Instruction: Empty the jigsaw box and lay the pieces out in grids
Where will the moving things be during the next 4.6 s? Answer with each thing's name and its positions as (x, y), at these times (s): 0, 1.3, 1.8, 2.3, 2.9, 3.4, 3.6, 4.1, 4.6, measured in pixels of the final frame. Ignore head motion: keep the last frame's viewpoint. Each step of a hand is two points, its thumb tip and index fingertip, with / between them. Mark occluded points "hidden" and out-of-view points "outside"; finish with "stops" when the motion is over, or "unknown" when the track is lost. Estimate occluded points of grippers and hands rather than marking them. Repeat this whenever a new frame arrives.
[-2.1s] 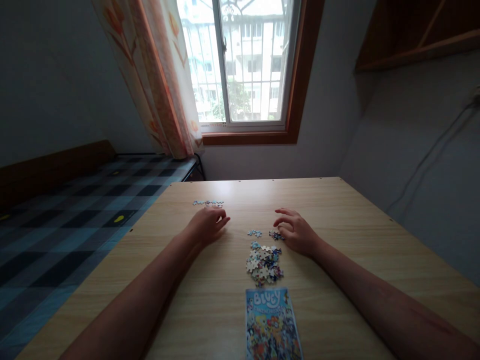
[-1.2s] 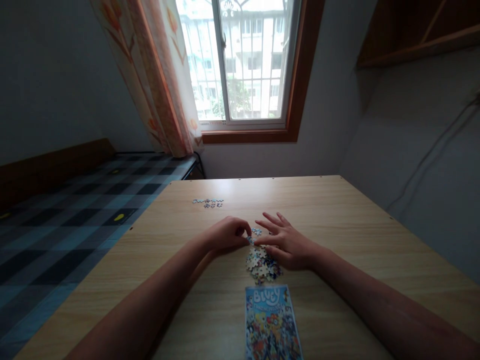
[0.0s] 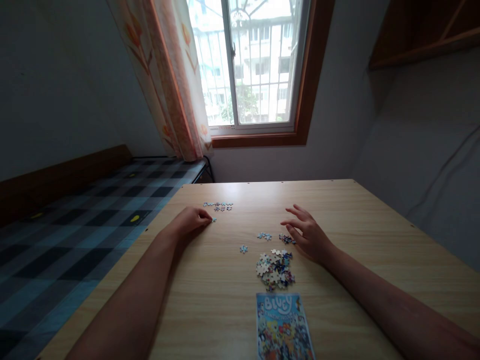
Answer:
light blue puzzle piece: (244, 249) (244, 249) (244, 249) (244, 249) (244, 249) (244, 249) (244, 248) (255, 247) hidden
pale blue patterned puzzle piece: (213, 221) (209, 210) stops
whitish blue puzzle piece: hidden hidden hidden hidden (275, 251) (275, 251) (276, 251) (277, 240) hidden
left hand: (210, 221)/(212, 222) (207, 211)/(208, 211) (208, 209)/(209, 209) (209, 209)/(210, 209) (210, 209)/(210, 209) (231, 222)/(216, 228) (242, 244)/(226, 240) (258, 245)/(243, 244) (260, 257)/(267, 255)
right hand: (289, 226)/(281, 225) (288, 229)/(283, 230) (288, 229)/(282, 230) (288, 229)/(282, 230) (288, 228)/(283, 230) (281, 254)/(279, 252) (280, 255)/(281, 254) (284, 232)/(280, 234) (280, 255)/(277, 254)

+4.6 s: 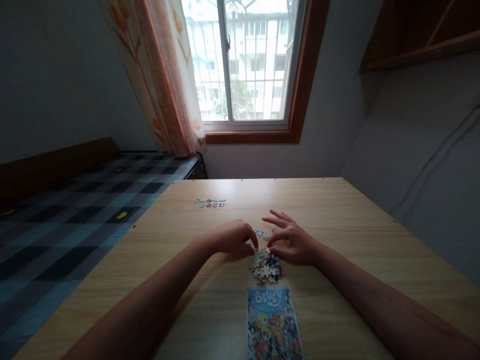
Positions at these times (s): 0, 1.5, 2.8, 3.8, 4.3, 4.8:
left hand: (252, 254)/(258, 252) (264, 257)/(270, 250) (267, 258)/(269, 258) (259, 240)/(262, 241) (264, 251)/(268, 249) (263, 248)/(264, 247)
right hand: (271, 251)/(269, 250) (283, 251)/(274, 246) (294, 216)/(287, 219) (289, 224)/(281, 228) stops

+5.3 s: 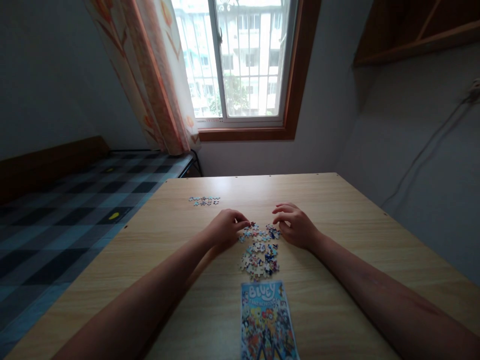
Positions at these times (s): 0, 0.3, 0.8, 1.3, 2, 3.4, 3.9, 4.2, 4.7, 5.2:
multicolored puzzle piece: hidden hidden (259, 243) (247, 221) (187, 207) stops
left hand: (250, 225)/(249, 227) (249, 224)/(246, 226) (256, 248)/(261, 245) (245, 219)/(244, 220) (184, 209)/(185, 209) (189, 203)/(186, 204) (178, 196)/(175, 206) (177, 196)/(174, 206) (195, 199)/(186, 211) (216, 208)/(203, 217)
right hand: (281, 222)/(275, 227) (278, 224)/(271, 228) (269, 239)/(266, 241) (275, 219)/(272, 222) (276, 219)/(273, 222) (272, 232)/(270, 234) (268, 266)/(262, 271) (269, 272)/(260, 271) (268, 256)/(260, 256) (263, 254)/(258, 255)

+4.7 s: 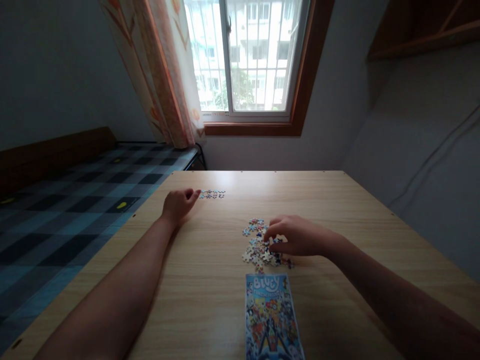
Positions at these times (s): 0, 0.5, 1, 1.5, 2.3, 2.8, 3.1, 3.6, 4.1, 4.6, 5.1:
multicolored puzzle piece: (195, 197) (195, 197) (195, 197) (195, 197) (195, 197) (195, 197) (195, 197) (195, 228) (190, 207) (194, 199) (196, 199)
left hand: (201, 191)/(192, 203) (221, 200)/(209, 209) (230, 205)/(217, 212) (246, 247)/(230, 244) (190, 199)/(194, 197) (216, 223)/(222, 224) (214, 229)/(214, 229) (192, 226)/(182, 221) (190, 204)/(179, 194) (191, 195)/(182, 189) (193, 194)/(182, 188)
right hand: (272, 249)/(264, 248) (268, 246)/(262, 248) (263, 241)/(259, 241) (277, 215)/(274, 217) (276, 216)/(273, 218) (275, 217)/(272, 220) stops

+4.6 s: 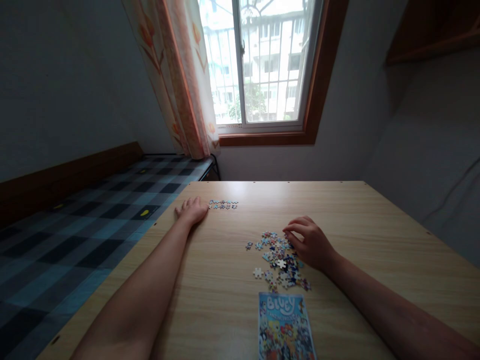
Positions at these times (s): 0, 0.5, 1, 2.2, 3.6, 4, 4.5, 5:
small patterned puzzle piece: hidden hidden hidden hidden hidden (273, 269) (263, 258) (224, 229)
left hand: (207, 204)/(198, 198) (209, 204)/(199, 197) (208, 203)/(198, 197) (251, 220)/(239, 227) (265, 263)/(269, 262) (268, 276)/(276, 273) (262, 257)/(262, 261) (221, 231)/(224, 234)
right hand: (287, 232)/(284, 236) (288, 232)/(284, 235) (288, 232)/(284, 236) (298, 230)/(288, 230) (303, 234)/(294, 234) stops

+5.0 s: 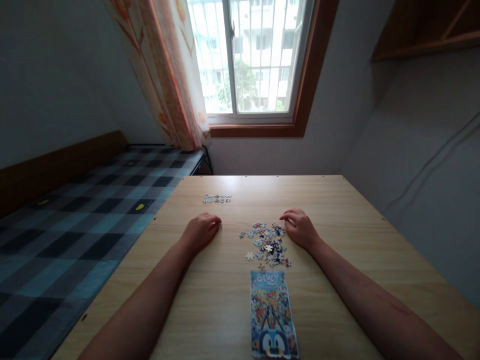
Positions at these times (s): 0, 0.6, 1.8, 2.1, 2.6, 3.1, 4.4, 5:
small patterned puzzle piece: (220, 222) hidden (201, 207) (202, 206) stops
white-backed puzzle piece: (269, 248) (269, 248) (269, 248) (269, 248) hidden hidden (268, 246) (281, 245)
left hand: (217, 224)/(220, 225) (215, 221)/(215, 222) (202, 208)/(203, 209) (202, 207)/(203, 208) (203, 202)/(197, 208) (203, 202)/(196, 211) (240, 214)/(239, 218) (236, 217)/(235, 218)
right hand: (286, 220)/(279, 221) (286, 221)/(281, 224) (290, 219)/(284, 220) (290, 218)/(284, 219) (273, 256)/(273, 260) (274, 260)/(272, 262) (276, 256)/(273, 255) (281, 256)/(279, 259)

